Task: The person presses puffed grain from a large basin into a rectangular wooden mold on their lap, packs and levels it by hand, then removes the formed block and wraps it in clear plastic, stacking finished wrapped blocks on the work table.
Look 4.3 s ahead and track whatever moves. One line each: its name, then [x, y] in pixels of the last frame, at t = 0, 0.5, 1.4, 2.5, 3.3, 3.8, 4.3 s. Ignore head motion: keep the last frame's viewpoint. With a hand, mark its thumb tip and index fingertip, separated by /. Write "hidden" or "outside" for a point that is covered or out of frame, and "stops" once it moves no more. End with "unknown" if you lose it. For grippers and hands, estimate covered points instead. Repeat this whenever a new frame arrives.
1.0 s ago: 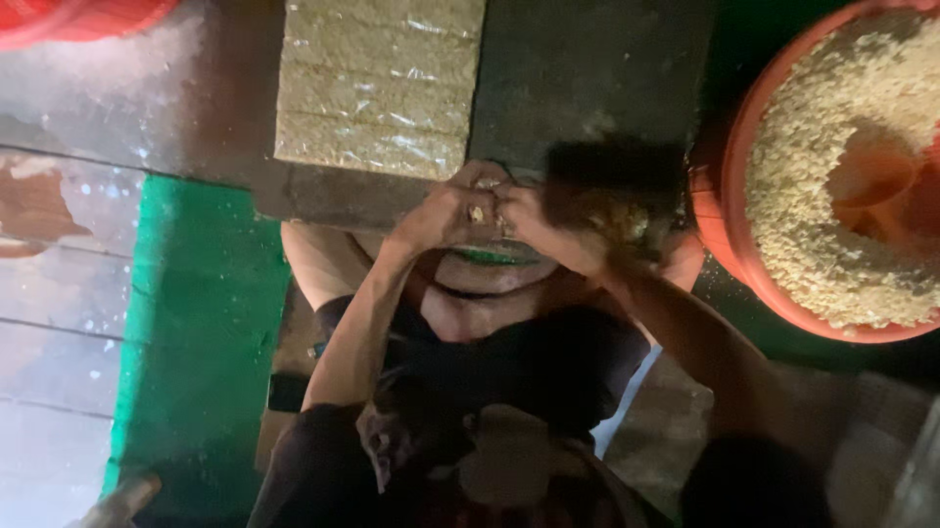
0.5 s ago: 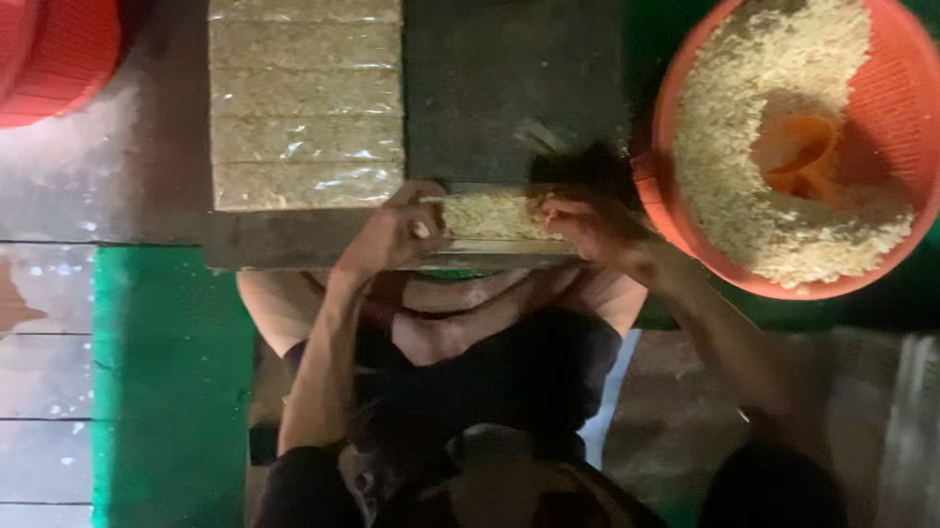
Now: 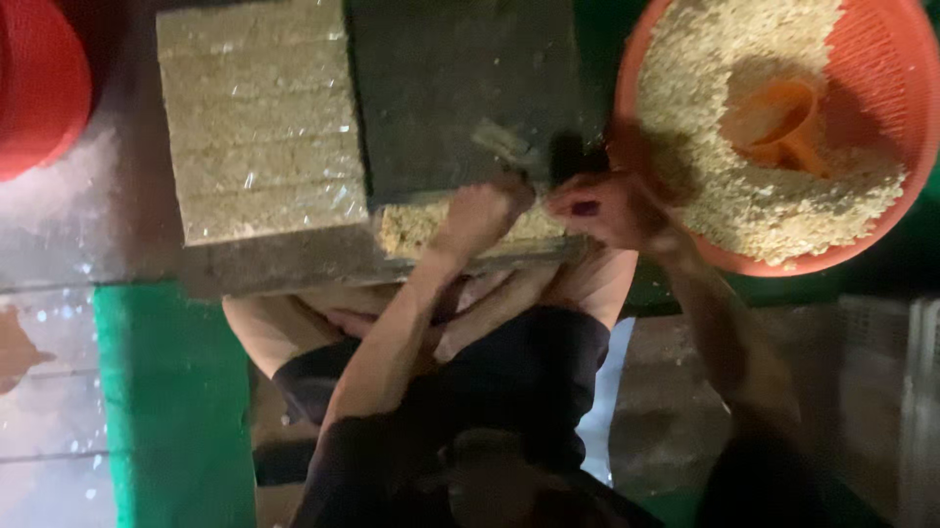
left hand: [518, 206]/[523, 191] [504, 272]/[524, 243] [495, 245]/[495, 217] [406, 204]/[405, 193] [384, 173]/[393, 184] [383, 172]/[391, 185] [404, 215]/[389, 180]
right hand: [585, 214]/[576, 202] [707, 132]/[713, 107] [686, 132]/[675, 129] [457, 238]/[493, 190] [394, 275]/[398, 212] [386, 263]/[400, 205] [477, 243]/[505, 193]

